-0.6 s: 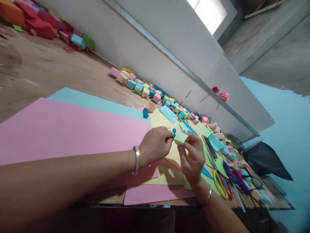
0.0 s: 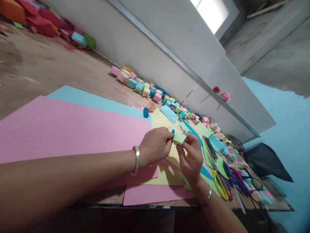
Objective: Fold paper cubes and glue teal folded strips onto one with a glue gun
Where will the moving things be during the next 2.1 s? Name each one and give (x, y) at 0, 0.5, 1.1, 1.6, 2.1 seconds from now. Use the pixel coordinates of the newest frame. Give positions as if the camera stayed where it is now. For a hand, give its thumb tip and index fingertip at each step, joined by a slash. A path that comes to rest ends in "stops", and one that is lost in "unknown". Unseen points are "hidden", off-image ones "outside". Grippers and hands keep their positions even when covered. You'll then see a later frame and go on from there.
teal folded paper strip: (173, 133) (173, 134) (174, 135) (174, 140) (172, 148)
left hand: (169, 140)/(171, 147) (168, 142)/(172, 145) (171, 146)/(176, 149) (171, 149)/(172, 153) (165, 141)/(170, 139)
right hand: (179, 147)/(176, 143) (177, 146)/(175, 139) (178, 146)/(174, 142) (179, 146)/(177, 143) (176, 149)/(179, 133)

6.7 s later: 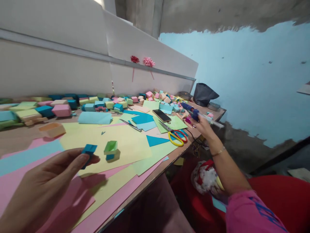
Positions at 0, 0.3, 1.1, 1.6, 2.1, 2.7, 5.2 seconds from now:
teal folded paper strip: (89, 152) (104, 160) (107, 164) (107, 164) (107, 165) (107, 168) (91, 155)
blue glue gun: (191, 111) (168, 160) (151, 168) (150, 168) (149, 171) (149, 174) hidden
left hand: (93, 155)/(93, 157) (102, 164)/(104, 167) (103, 168)/(107, 171) (104, 169)/(106, 172) (105, 169)/(107, 173) (104, 171)/(107, 177) (87, 158)/(91, 160)
right hand: (191, 120)/(189, 116) (169, 168)/(159, 155) (150, 183)/(148, 181) (149, 181)/(149, 181) (149, 185)/(151, 184) (149, 190)/(152, 186) unknown

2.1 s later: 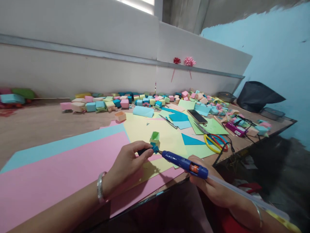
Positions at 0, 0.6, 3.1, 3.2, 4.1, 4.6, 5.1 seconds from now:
light green paper cube: (155, 137) (155, 137) (155, 137) (155, 137) (145, 138) (145, 139) (144, 141)
teal folded paper strip: (152, 143) (152, 143) (152, 143) (152, 143) (148, 136) (146, 132) (143, 134)
teal folded paper strip: (155, 148) (155, 150) (143, 137) (140, 135) (140, 133) (138, 137) (136, 140)
blue glue gun: (186, 164) (186, 167) hidden hidden (227, 131) stops
black smartphone: (197, 116) (197, 116) hidden (169, 105) (178, 108) stops
left hand: (154, 150)/(154, 154) (153, 152)/(154, 157) (141, 139)/(142, 141) (138, 135)/(140, 137) (135, 134)/(137, 135) (138, 138)/(141, 143) (141, 136)/(140, 144)

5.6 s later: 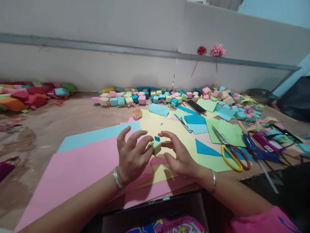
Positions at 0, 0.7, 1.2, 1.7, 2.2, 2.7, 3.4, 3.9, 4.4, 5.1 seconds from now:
light green paper cube: (156, 146) (155, 155) (154, 157) (154, 155) (150, 150) (158, 146) hidden hidden (155, 147) (155, 147)
teal folded paper strip: (157, 138) (155, 147) (155, 149) (155, 148) (151, 142) (155, 141) hidden hidden (154, 152) (154, 154)
teal folded paper strip: (150, 151) (150, 157) (149, 158) (149, 155) (145, 150) (154, 145) hidden hidden (154, 143) (155, 146)
blue glue gun: (258, 150) (258, 150) (258, 150) (258, 150) (258, 150) (258, 150) (258, 150) (256, 146) (233, 152) (175, 169)
left hand: (154, 144)/(153, 151) (154, 150)/(156, 139) (157, 153)/(155, 136) (157, 152)/(154, 135) (154, 149)/(150, 129) (152, 148)/(152, 129) unknown
right hand: (167, 155)/(161, 134) (165, 160)/(163, 140) (163, 157)/(161, 140) (162, 154)/(161, 137) (162, 157)/(156, 135) (162, 150)/(158, 141) (241, 142)/(233, 135) (269, 151)/(262, 137) unknown

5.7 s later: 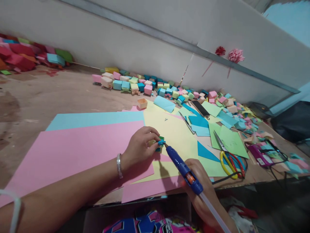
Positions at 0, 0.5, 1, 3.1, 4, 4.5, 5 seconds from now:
light green paper cube: (160, 143) (161, 144) (161, 143) (160, 142) (172, 136) (173, 132) (172, 130)
teal folded paper strip: (158, 150) (158, 151) (158, 150) (161, 147) (174, 141) hidden hidden
teal folded paper strip: (162, 142) (162, 143) (162, 142) (159, 136) (167, 126) (166, 129) hidden
peach paper cube: (142, 104) (142, 104) (142, 104) (142, 104) (141, 102) (155, 129) (155, 132)
blue glue gun: (185, 170) (182, 170) (181, 170) (237, 146) stops
left hand: (157, 142)/(160, 145) (157, 142)/(160, 144) (157, 142)/(160, 144) (158, 136)/(157, 137) (146, 108)/(141, 103) (152, 134)/(156, 127) (153, 136)/(159, 127)
right hand: (183, 178)/(184, 178) (182, 178)/(182, 178) (180, 179)/(181, 178) (178, 137)/(174, 130) (169, 126)/(170, 127) (168, 130)/(167, 129) (163, 131)/(164, 136)

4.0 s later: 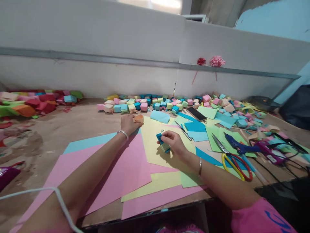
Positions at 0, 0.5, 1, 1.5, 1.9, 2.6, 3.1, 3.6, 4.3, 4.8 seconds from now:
light green paper cube: (165, 146) (165, 142) (165, 140) (165, 139) (164, 138) hidden hidden hidden hidden (160, 145)
teal folded paper strip: (159, 137) (158, 140) hidden hidden hidden hidden hidden hidden hidden (154, 143)
peach paper cube: (139, 119) (152, 142) (152, 144) (156, 142) (158, 141) (160, 137) (158, 138) (158, 138) (154, 139) (149, 142)
left hand: (143, 123)/(138, 120) (148, 147)/(151, 140) (149, 149)/(153, 140) (157, 149)/(152, 138) (157, 147)/(152, 137) (157, 150)/(154, 134) (155, 149)/(153, 135) (156, 149)/(154, 136) (155, 146)/(153, 133) (151, 146)/(149, 131)
right hand: (160, 137)/(163, 138) (160, 141)/(159, 141) (157, 143)/(159, 147) (159, 142)/(161, 147) (158, 142)/(160, 145) (158, 144)/(155, 140) (154, 149)/(153, 138) (152, 150)/(151, 137) (154, 152)/(154, 148) (158, 153)/(159, 137)

